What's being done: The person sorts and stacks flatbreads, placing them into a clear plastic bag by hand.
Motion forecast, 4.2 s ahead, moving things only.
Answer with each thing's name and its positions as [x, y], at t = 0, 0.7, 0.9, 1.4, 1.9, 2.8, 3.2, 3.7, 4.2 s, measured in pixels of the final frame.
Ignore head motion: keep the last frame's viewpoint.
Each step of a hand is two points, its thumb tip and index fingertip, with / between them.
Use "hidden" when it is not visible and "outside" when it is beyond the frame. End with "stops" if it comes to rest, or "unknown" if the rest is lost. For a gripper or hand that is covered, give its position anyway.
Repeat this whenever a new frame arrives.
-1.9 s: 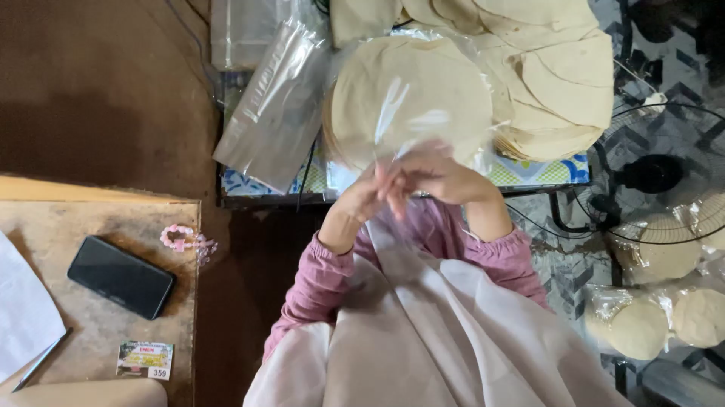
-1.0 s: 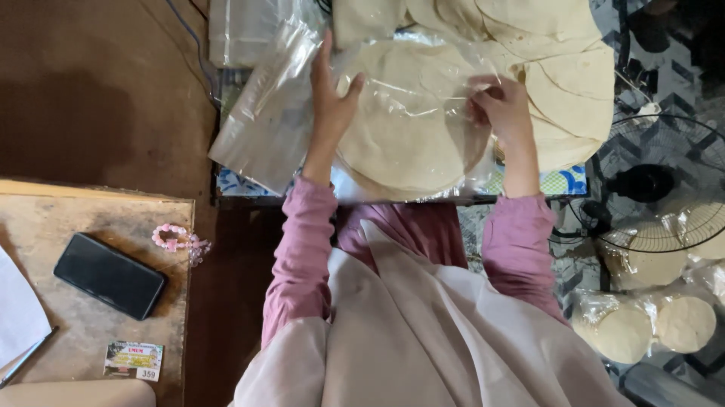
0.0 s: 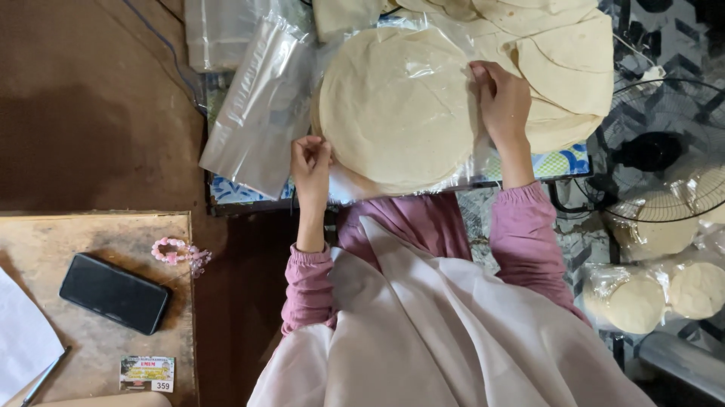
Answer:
clear plastic sheet: [399, 107] [415, 118] stops
creased round flatbread: [566, 66] [567, 67] [570, 70] [519, 158] [456, 192] [440, 198] [452, 200] [429, 225] [432, 184]
left hand: [327, 144]/[319, 140] [323, 154]/[318, 149] [327, 156]/[315, 146] [487, 214]/[483, 167] [460, 219]/[462, 209] [439, 243]/[450, 245] [437, 239]/[455, 239] [372, 223]/[384, 215] [351, 210]/[361, 214]
right hand: [480, 69]/[478, 64] [558, 58]/[573, 34] [571, 46]/[573, 42] [563, 121]/[558, 123] [490, 183]/[492, 183] [452, 224]/[462, 185] [491, 184]/[477, 200] [479, 199]/[472, 214] [518, 157]/[476, 140]

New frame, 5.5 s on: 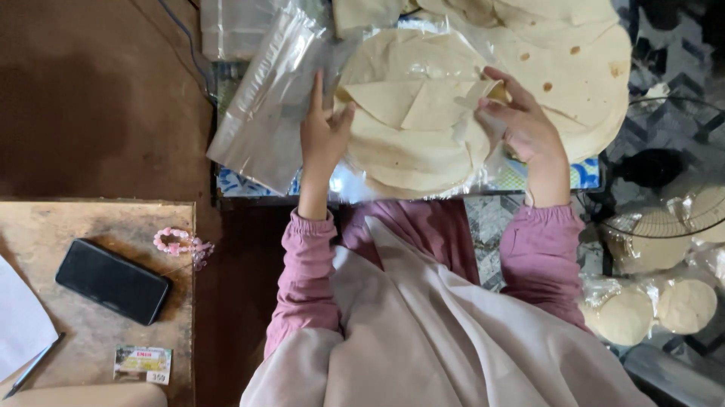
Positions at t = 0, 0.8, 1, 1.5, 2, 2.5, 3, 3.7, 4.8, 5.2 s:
creased round flatbread: [413, 127] [422, 97] [422, 95] [420, 102] [420, 100] [422, 100] [416, 96] stops
clear plastic sheet: hidden hidden hidden hidden hidden hidden hidden [273, 91] [405, 95] [411, 98]
folded bundle of plastic sheets: [268, 99] [268, 99] [268, 99] [268, 99] [268, 99] [268, 99] [268, 99] [270, 86] [270, 100] [268, 85]
left hand: [348, 98]/[311, 65] [374, 116]/[305, 60] [374, 125]/[308, 62] [382, 144]/[312, 90] [401, 182]/[345, 118] [352, 169]/[351, 142] [302, 150]/[281, 137] [274, 160]/[267, 154] [240, 123]/[194, 96] [347, 61]/[353, 93]
right hand: [486, 103]/[485, 71] [482, 119]/[506, 46] [481, 138]/[516, 59] [480, 148]/[518, 81] [483, 140]/[503, 93] [381, 142]/[397, 91] [379, 137]/[390, 91] [281, 155]/[279, 140] outside [487, 34]/[492, 36]

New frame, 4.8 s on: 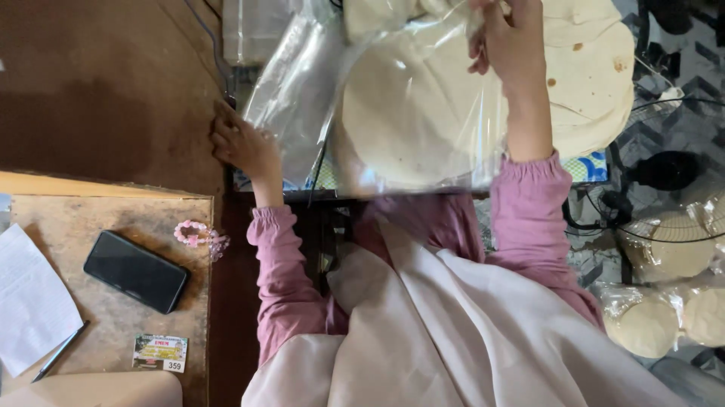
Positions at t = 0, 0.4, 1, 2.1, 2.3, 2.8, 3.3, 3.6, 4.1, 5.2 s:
brown-spotted round flatbread: hidden hidden hidden outside outside outside outside outside [454, 26] [417, 109]
folded bundle of plastic sheets: [288, 107] [286, 92] stops
left hand: [259, 128]/[218, 102] [364, 70]/[368, 100] [363, 48]/[360, 45] [437, 111]/[431, 59] [439, 104]/[432, 52] [442, 95]/[435, 43] [441, 101]/[434, 49] [436, 103]/[429, 54] [376, 108]/[380, 65] [349, 93]/[359, 73]
right hand: outside/[479, 6] [499, 45]/[504, 47] [509, 40]/[516, 47] [489, 1]/outside outside outside outside outside outside [478, 113]/[474, 107]

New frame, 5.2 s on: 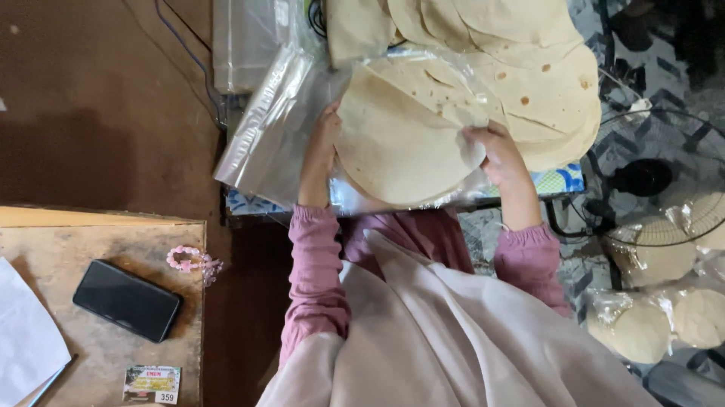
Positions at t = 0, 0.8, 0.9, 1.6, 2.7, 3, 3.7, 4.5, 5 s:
clear plastic sheet: hidden hidden hidden hidden [274, 108] [272, 110] [415, 187] [410, 132] [404, 117]
folded bundle of plastic sheets: [274, 130] [274, 130] [274, 130] [274, 130] [271, 112] [269, 117] [265, 122] stops
left hand: [340, 120]/[348, 99] [354, 119]/[338, 94] [354, 114]/[341, 89] [423, 104]/[399, 77] [284, 149]/[260, 134] [257, 132]/[259, 135] [389, 197]/[395, 168] [350, 129]/[353, 122] [344, 77]/[330, 50]
right hand: [468, 131]/[464, 124] [460, 69]/[464, 58] [460, 67]/[464, 59] [414, 108]/[412, 75] [414, 97]/[430, 61] [419, 95]/[431, 63] [428, 201]/[442, 185] [497, 142]/[500, 112] [481, 102]/[469, 81]

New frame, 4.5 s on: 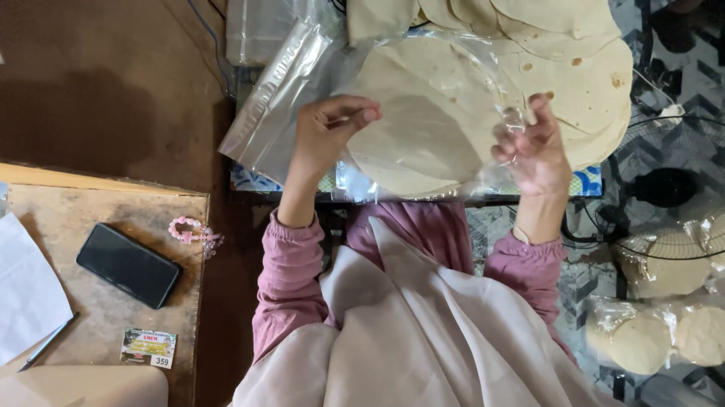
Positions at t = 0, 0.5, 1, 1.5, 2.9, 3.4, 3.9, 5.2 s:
clear plastic sheet: [431, 122] [423, 108] [428, 108] [424, 108] [426, 103] [426, 103] [426, 103] hidden
speckled round flatbread: hidden hidden hidden hidden outside [548, 22] [527, 89] [424, 103]
left hand: [369, 113]/[373, 107] [367, 61]/[354, 31] [361, 112]/[299, 82] [358, 141]/[324, 95] [432, 117]/[394, 64] [432, 120]/[395, 67] [428, 118]/[404, 82] [372, 130]/[373, 115]
right hand: [521, 141]/[527, 110] [505, 99]/[496, 76] [506, 129]/[501, 102] [498, 139]/[497, 116] [513, 12]/outside unknown

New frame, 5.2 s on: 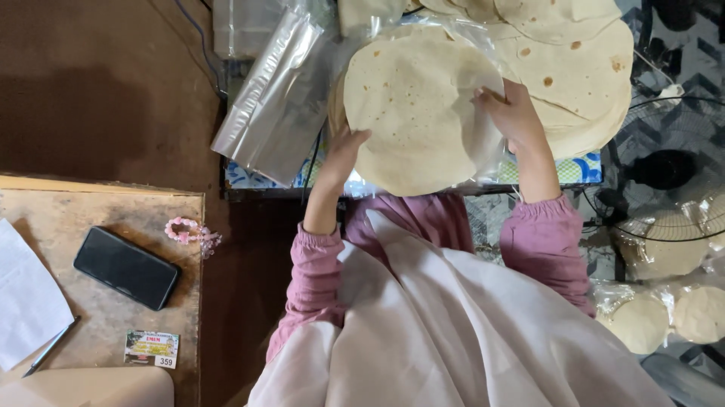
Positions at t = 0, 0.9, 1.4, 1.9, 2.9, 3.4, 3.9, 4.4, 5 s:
speckled round flatbread: [421, 110] [419, 104] [407, 109] [414, 119] stops
clear plastic sheet: hidden hidden hidden hidden [272, 92] [293, 87] [318, 96] [418, 110] [420, 108]
folded bundle of plastic sheets: [274, 99] [274, 99] [274, 99] [273, 97] [272, 91] [289, 91] [294, 120] [264, 102] [269, 106]
left hand: [367, 133]/[368, 117] [377, 147]/[337, 102] [364, 153]/[331, 112] [291, 141]/[281, 129] [283, 132]/[284, 132] [286, 136]/[282, 133] [252, 141]/[244, 131] [304, 136]/[244, 92] [344, 116]/[342, 130]
right hand: [478, 92]/[475, 85] [470, 52]/[463, 50] [425, 98]/[440, 59] [407, 114]/[424, 65] [412, 111]/[428, 65] [310, 130]/[301, 124] [288, 157]/[284, 162] [510, 63]/[506, 67] [503, 105]/[531, 68]

